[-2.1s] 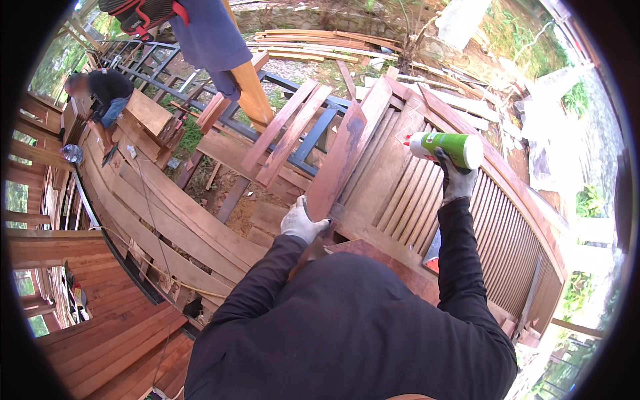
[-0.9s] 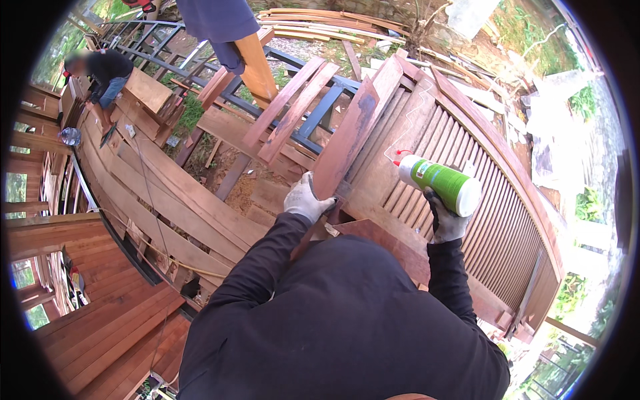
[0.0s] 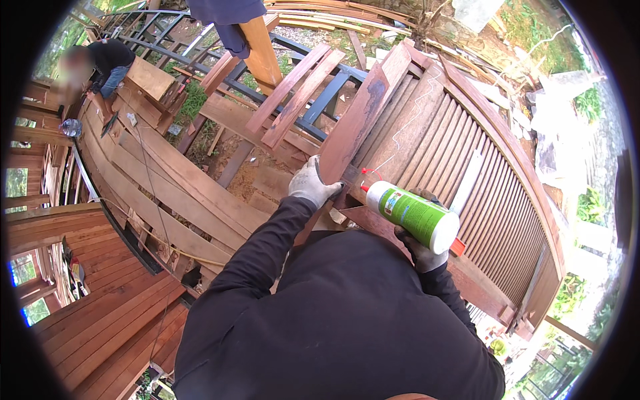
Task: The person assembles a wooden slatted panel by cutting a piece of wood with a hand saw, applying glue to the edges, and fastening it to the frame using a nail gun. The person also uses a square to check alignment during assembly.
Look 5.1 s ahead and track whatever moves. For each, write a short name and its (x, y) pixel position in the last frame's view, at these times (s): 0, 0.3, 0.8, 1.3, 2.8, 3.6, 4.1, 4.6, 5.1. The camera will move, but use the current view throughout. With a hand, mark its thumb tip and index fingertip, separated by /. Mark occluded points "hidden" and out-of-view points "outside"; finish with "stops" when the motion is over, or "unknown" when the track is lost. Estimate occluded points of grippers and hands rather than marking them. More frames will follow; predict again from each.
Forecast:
green and white glue bottle: (411, 212) (426, 217) (416, 228) (445, 224) (549, 265) (549, 259) (550, 260) (550, 268) (547, 269)
reddish wooden board with mitered ends: (342, 146) (343, 141) (344, 143) (331, 128) (334, 207) (333, 207) (334, 208) (338, 209) (341, 204)
left hand: (339, 185)/(315, 158) (339, 186)/(315, 157) (338, 187)/(318, 159) (321, 179)/(308, 145) (295, 257)/(307, 221) (290, 259)/(305, 219) (290, 259)/(306, 221) (294, 261)/(310, 220) (292, 253)/(312, 216)
right hand: (393, 232)/(420, 194) (406, 232)/(434, 200) (397, 244)/(425, 212) (455, 240)/(455, 221) (539, 325)/(584, 263) (540, 328)/(590, 253) (542, 323)/(589, 259) (535, 346)/(591, 263) (534, 343)/(590, 261)

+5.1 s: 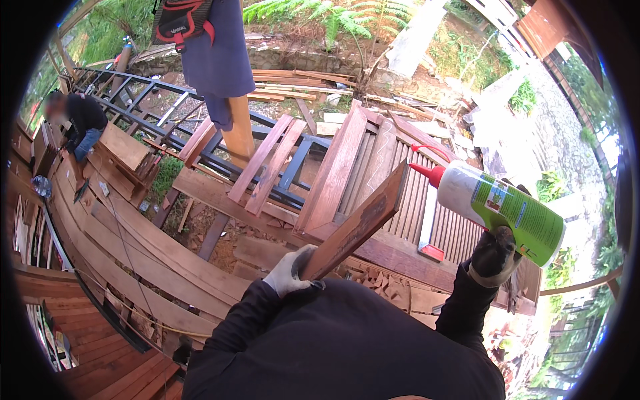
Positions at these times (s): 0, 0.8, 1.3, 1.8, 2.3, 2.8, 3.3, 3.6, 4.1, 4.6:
green and white glue bottle: (498, 208) (496, 215) (493, 220) (488, 226) (482, 229) (474, 236) (486, 227) (465, 227) (413, 258) (393, 277)
reddish wooden board with mitered ends: (346, 238) (347, 235) (344, 235) (339, 233) (336, 233) (334, 230) (242, 177) (202, 200) (221, 227) (227, 230)
left hand: (315, 286)/(324, 254) (318, 285)/(326, 252) (321, 283)/(324, 250) (319, 281)/(320, 248) (318, 277)/(319, 247) (317, 275)/(318, 245) (247, 192)/(242, 176) (171, 169)/(180, 169) (161, 192)/(175, 203) (170, 198)/(185, 209)
right hand: (512, 239)/(527, 193) (510, 247)/(524, 199) (502, 252)/(520, 211) (497, 265)/(520, 208) (493, 271)/(518, 211) (484, 287)/(508, 209) (509, 273)/(513, 209) (490, 268)/(491, 208) (464, 264)/(445, 229) (434, 306)/(424, 236)

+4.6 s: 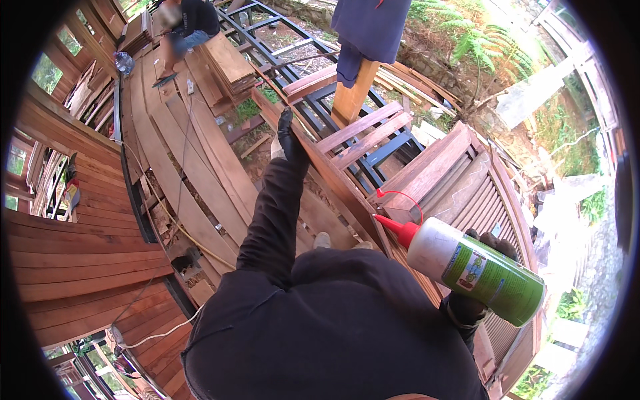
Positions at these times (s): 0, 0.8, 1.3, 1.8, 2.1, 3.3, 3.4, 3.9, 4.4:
green and white glue bottle: (472, 268) (478, 267) (478, 270) (477, 273) (477, 275) (475, 277) (475, 277) (489, 260) (533, 308)
reddish wooden board with mitered ends: (323, 166) (327, 165) (327, 165) (325, 165) (324, 164) (316, 161) (316, 161) (307, 149) (340, 82)
left hand: (285, 109)/(292, 127) (289, 112)/(296, 124) (288, 109)/(296, 121) (285, 109)/(294, 125) (283, 108)/(290, 124) (270, 108)/(285, 108) (269, 109)/(284, 108) (259, 101)/(269, 97) (355, 70)/(337, 48)
right hand: (492, 307)/(508, 245) (495, 296)/(511, 255) (494, 306)/(510, 255) (503, 314)/(516, 255) (490, 316)/(511, 255) (491, 301)/(508, 266) (490, 303)/(507, 268) (499, 283)/(505, 255) (518, 311)/(533, 303)

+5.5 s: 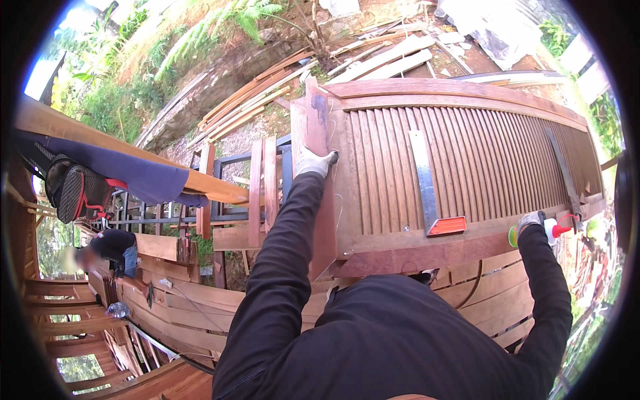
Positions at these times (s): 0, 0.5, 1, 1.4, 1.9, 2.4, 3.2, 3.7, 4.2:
reddish wooden board with mitered ends: (320, 180) (331, 181) (333, 185) (334, 186) (335, 185) stops
left hand: (337, 155)/(305, 146) (343, 153)/(310, 147) (345, 156)/(312, 150) (346, 156)/(314, 151) (348, 156)/(314, 151) (349, 155)/(315, 151) (351, 154)/(317, 149) (351, 166)/(315, 154) (353, 172)/(316, 161)

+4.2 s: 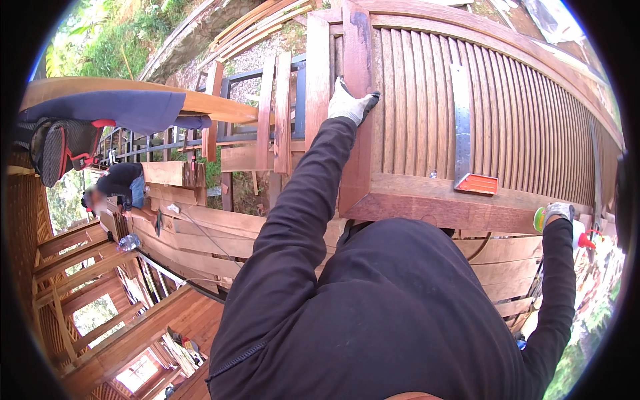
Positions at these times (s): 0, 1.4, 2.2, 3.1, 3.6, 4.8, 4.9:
left hand: (377, 98)/(334, 80) (375, 142)/(342, 115) (379, 117)/(340, 92) (382, 91)/(337, 69) stops
right hand: (547, 222)/(551, 216) (541, 214)/(543, 210) (535, 208)/(538, 204) (532, 210)/(537, 206) stops

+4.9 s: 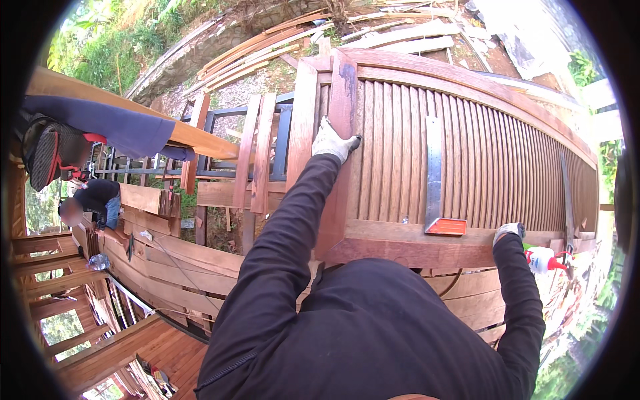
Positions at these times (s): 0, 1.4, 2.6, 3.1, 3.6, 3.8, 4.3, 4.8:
left hand: (360, 139)/(320, 118) (337, 205)/(321, 183) (351, 211)/(314, 182) (350, 210)/(314, 182) (351, 208)/(315, 180) (352, 209)/(315, 181) (356, 200)/(318, 172) (358, 199)/(322, 170)
right hand: (503, 242)/(506, 240) (323, 122)/(357, 90) unknown

